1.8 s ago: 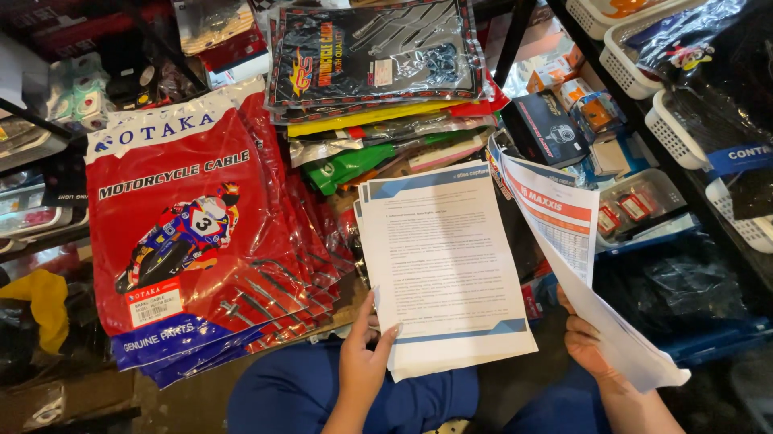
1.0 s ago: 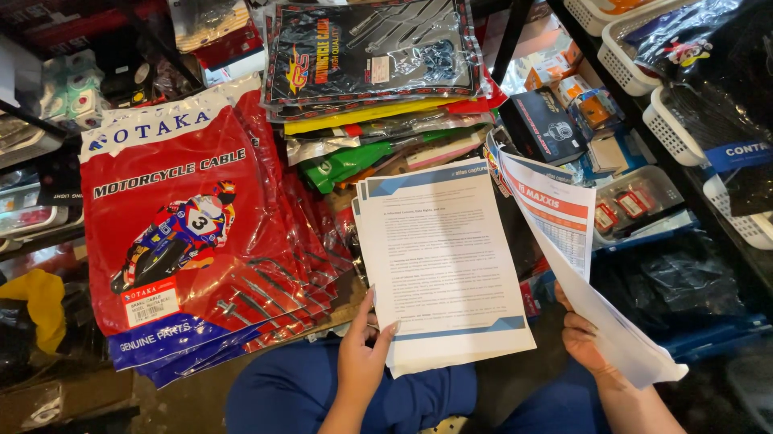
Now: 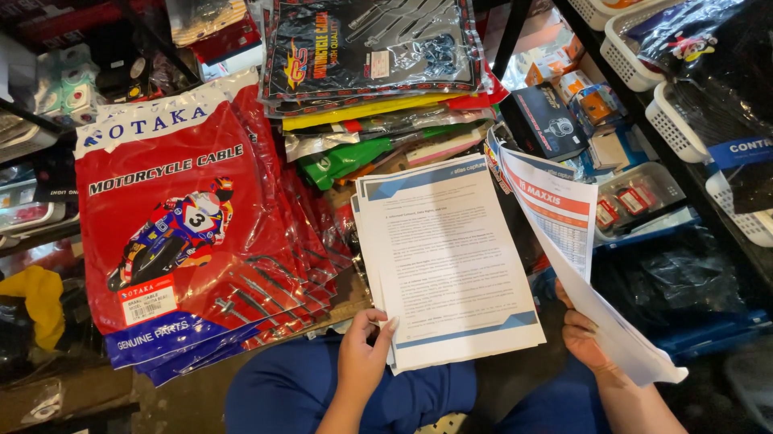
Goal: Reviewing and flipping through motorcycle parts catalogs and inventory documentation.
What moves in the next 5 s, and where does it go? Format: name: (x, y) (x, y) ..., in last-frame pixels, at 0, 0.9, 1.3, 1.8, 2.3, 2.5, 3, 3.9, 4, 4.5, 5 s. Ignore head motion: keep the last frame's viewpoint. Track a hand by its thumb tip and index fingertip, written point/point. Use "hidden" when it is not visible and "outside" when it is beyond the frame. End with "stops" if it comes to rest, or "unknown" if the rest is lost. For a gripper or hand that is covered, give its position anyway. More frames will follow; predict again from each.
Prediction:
sheaf of papers with Maxxis price list: (570, 256) (495, 269) (473, 279) (484, 300) (502, 303) (515, 304) (544, 264) (547, 261) (548, 260) stops
stack of blue-bordered text documents: (447, 263) (424, 264) (422, 265) (441, 266) (441, 266) (441, 266) (448, 269) stops
left hand: (392, 326)/(387, 322) (398, 335)/(394, 338) (409, 343)/(405, 327) (419, 357)/(410, 318) (429, 355)/(428, 314) (446, 354)/(448, 321) (388, 316)/(367, 288) (382, 330)/(385, 313) (379, 340)/(387, 317) (366, 365)/(392, 319) (372, 363)/(389, 316)
right hand: (588, 302)/(564, 273) (549, 286)/(559, 242) (526, 296)/(534, 256) (527, 329)/(540, 283) (557, 312)/(556, 283) (557, 309)/(550, 281) (569, 301)/(558, 278) (570, 299)/(556, 273) (570, 299)/(556, 273) (572, 303)/(558, 268) (571, 301)/(557, 264)

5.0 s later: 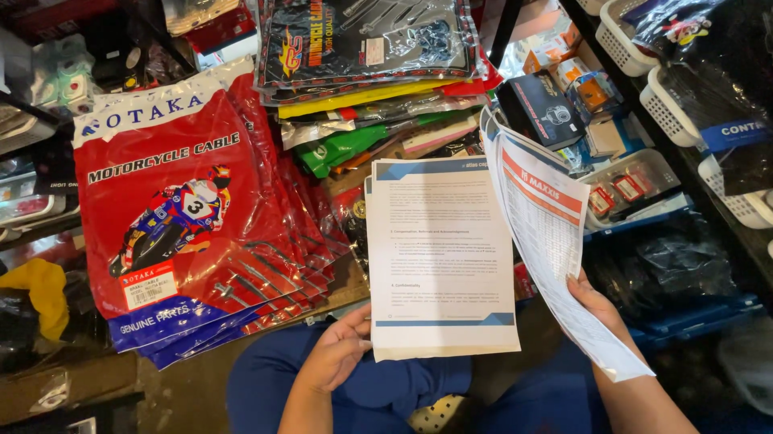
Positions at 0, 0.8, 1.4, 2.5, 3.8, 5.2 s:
sheaf of papers with Maxxis price list: (550, 246) (550, 246) (552, 247) (477, 271) (469, 261) (490, 254)
left hand: (368, 349)/(386, 303) (370, 347)/(385, 300) (397, 330)/(407, 312) (410, 339)/(377, 295) (401, 320)/(396, 290) (398, 316)/(402, 298)
right hand: (567, 287)/(554, 251) (570, 284)/(557, 254) (572, 285)/(557, 258) (526, 276)/(532, 245) (522, 266)/(505, 249) (533, 266)/(519, 240)

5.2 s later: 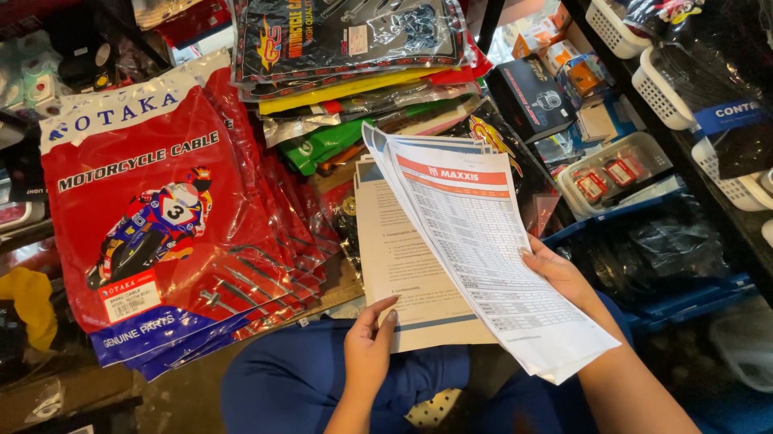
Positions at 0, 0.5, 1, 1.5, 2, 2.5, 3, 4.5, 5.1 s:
left hand: (393, 318)/(395, 299) (393, 319)/(396, 304) (395, 322)/(390, 302) (394, 321)/(391, 310) stops

